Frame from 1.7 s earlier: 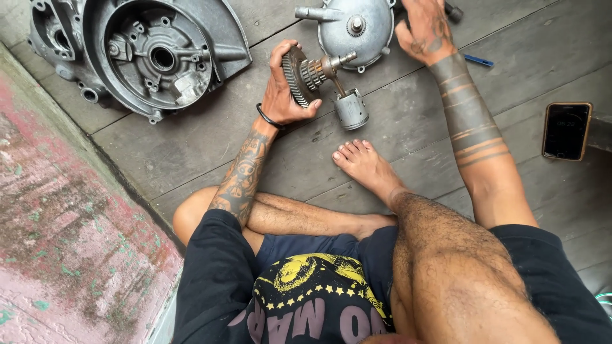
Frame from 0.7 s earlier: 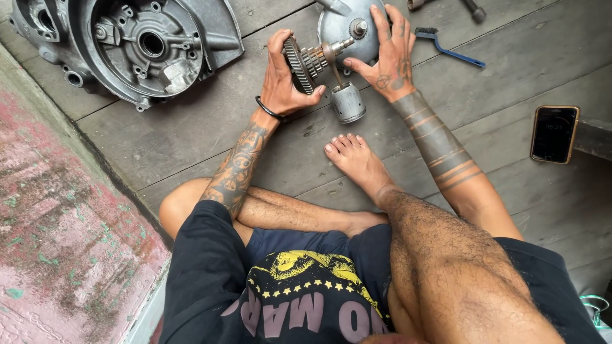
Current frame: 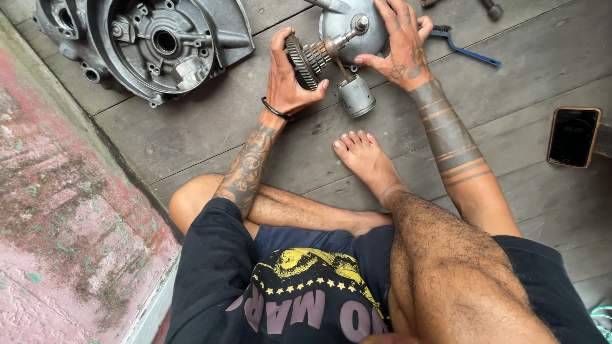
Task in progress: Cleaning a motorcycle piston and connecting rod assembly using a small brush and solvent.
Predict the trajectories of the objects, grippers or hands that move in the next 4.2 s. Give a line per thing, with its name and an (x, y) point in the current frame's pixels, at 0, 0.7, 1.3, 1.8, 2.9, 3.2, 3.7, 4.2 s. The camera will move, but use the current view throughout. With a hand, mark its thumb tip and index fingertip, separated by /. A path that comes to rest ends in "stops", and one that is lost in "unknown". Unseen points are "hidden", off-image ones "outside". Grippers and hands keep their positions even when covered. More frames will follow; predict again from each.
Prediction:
round silver engine cover: (356, 27) (353, 31) (348, 32) (343, 26) (354, 17) stops
Y-shaped socket wrench: (483, 3) (483, 3) (483, 3) (483, 3) (483, 3) (483, 3) (470, 16) (401, 31)
right hand: (350, 65)/(373, 1) (356, 75)/(366, 6) (359, 70)/(354, 17) (351, 65)/outside (462, 61)/(495, 33) (460, 11)/outside (446, 27)/(448, 15) (385, 22)/(387, 11)

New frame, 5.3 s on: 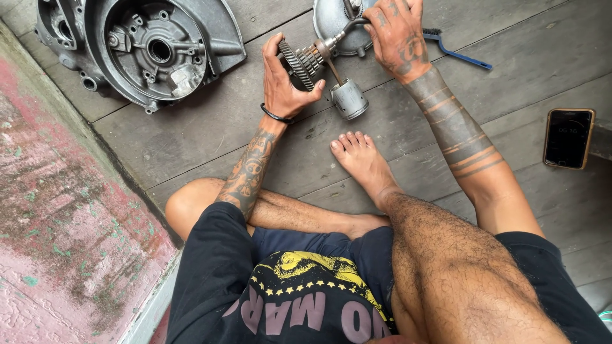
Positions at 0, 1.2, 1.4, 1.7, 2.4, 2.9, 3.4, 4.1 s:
geared shaft with connecting rod and piston: (313, 57) (313, 54) (314, 55) (314, 55) (312, 53) (308, 50) (308, 53) (307, 71)
Y-shaped socket wrench: (356, 21) (350, 27) (347, 30) (344, 33) (342, 33) (337, 46) stops
small blue brush: (454, 54) (454, 54) (454, 54) (454, 54) (454, 54) (454, 54) (451, 68) (403, 148)
left hand: (325, 81)/(281, 35) (323, 75)/(280, 28) (322, 77)/(282, 27) (323, 76)/(283, 26) (318, 74)/(279, 25) (322, 73)/(273, 20) (320, 85)/(269, 30) (322, 139)/(300, 112)
right hand: (365, 26)/(364, 16) (366, 31)/(358, 21) (365, 30)/(355, 23) (371, 30)/(353, 21) (368, 29)/(348, 20) (370, 34)/(368, 10) (438, 71)/(456, 45) (367, 111)/(370, 113)

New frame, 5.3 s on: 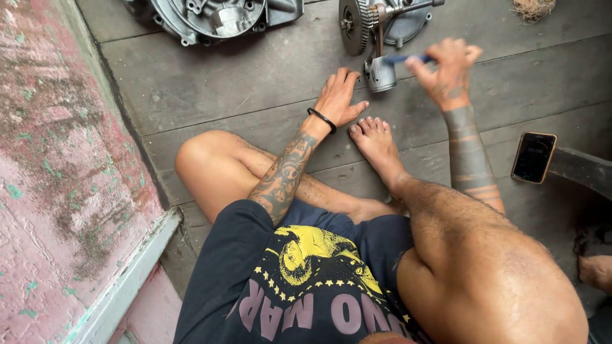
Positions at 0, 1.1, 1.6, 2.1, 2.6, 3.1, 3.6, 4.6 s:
small blue brush: (413, 59) (445, 61) (406, 73) (408, 48) (400, 66) (419, 68) (417, 70) (416, 83)
left hand: (362, 104)/(357, 75) (165, 86)/(149, 71) (170, 97)/(130, 93) (171, 102)/(139, 100) (170, 96)/(139, 92) (168, 102)/(137, 96) (166, 98)/(132, 94) (166, 104)/(135, 97)
right hand: (404, 64)/(422, 66) (427, 56)/(449, 57) (392, 67)/(416, 68) (384, 53)/(409, 55) (382, 68)/(414, 64) (399, 69)/(430, 69) (398, 76)/(421, 80) (402, 85)/(425, 88)

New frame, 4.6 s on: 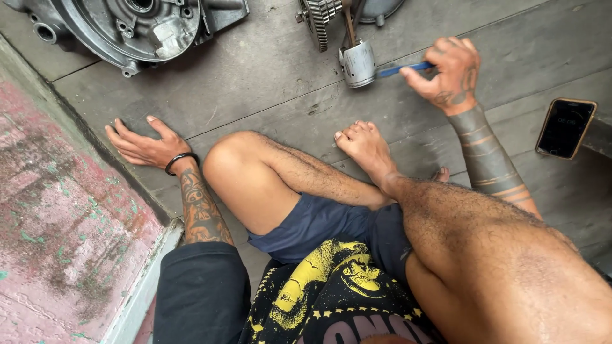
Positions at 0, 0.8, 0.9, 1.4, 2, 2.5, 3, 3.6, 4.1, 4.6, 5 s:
small blue brush: (417, 67) (408, 66) (416, 56) (411, 48) (398, 62) (396, 57) (391, 53) (387, 56) (383, 61) (388, 64) (407, 44)
right hand: (401, 69)/(427, 71) (388, 67)/(417, 67) (392, 61)/(420, 62) (381, 56)/(414, 54) (375, 62)/(408, 55) (374, 57)/(406, 51) (368, 54)/(402, 49) (367, 58)/(396, 52) (362, 61)/(391, 57) (367, 63)/(401, 58) (374, 54)/(409, 51)

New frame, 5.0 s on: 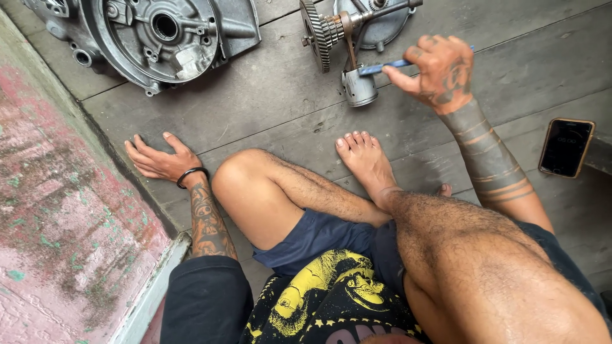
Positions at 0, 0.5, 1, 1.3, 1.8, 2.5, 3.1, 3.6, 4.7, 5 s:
small blue brush: (406, 62) (395, 82) (409, 84) (416, 82) (415, 77) (402, 77) (394, 78) (404, 33) (417, 43) (409, 37)
right hand: (375, 73)/(409, 69) (377, 82)/(406, 82) (388, 84)/(412, 86) (397, 83)/(418, 84) (394, 79)/(414, 83) (385, 75)/(413, 74) (377, 79)/(401, 71) (411, 37)/(409, 42) (420, 48)/(417, 38) (413, 47)/(409, 25)

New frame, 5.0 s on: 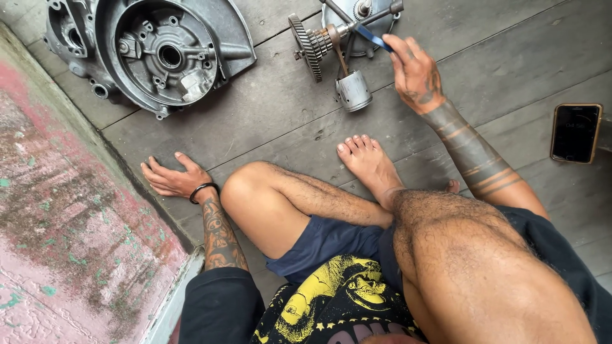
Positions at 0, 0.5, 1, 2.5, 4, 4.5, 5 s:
small blue brush: (387, 47) (385, 54) (381, 53) (393, 69) (342, 39) (346, 32) (349, 25)
right hand: (393, 56)/(385, 37) (392, 62)/(383, 47) (390, 65)/(382, 48) (395, 75)/(387, 67) (359, 44)/(338, 29) (360, 40)/(342, 24) (366, 38)/(346, 22)

